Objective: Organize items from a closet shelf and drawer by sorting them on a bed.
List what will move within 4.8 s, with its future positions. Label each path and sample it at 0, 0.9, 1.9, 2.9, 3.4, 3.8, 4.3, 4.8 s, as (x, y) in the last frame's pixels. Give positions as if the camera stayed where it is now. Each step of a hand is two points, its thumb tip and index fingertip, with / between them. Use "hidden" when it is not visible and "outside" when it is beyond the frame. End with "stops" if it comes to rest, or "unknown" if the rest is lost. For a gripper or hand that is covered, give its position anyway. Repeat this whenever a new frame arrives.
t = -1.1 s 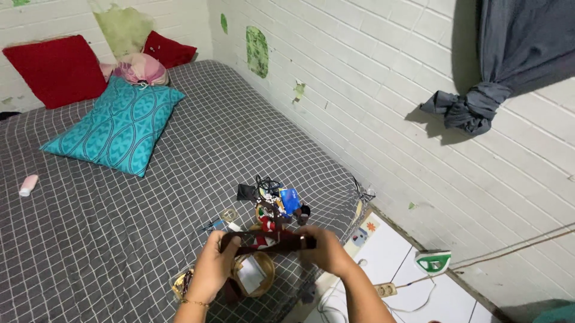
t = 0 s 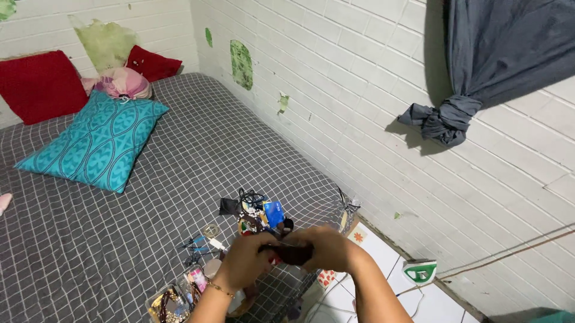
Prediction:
dark brown belt: (289, 253) (247, 233) (268, 236) (263, 228) (267, 237) (266, 244) (242, 233) (234, 234)
left hand: (271, 255)/(279, 248) (261, 235)/(257, 237) (275, 263)/(272, 241) (263, 246)/(263, 221) (252, 239)/(253, 242) (265, 257)/(260, 249) (239, 232)/(242, 230) (220, 226)/(245, 224)
right hand: (303, 272)/(280, 237) (269, 226)/(267, 206) (277, 230)/(272, 216) (265, 231)/(257, 216) (277, 240)/(265, 222) (282, 249)/(266, 231) (250, 247)/(255, 232) (246, 255)/(240, 231)

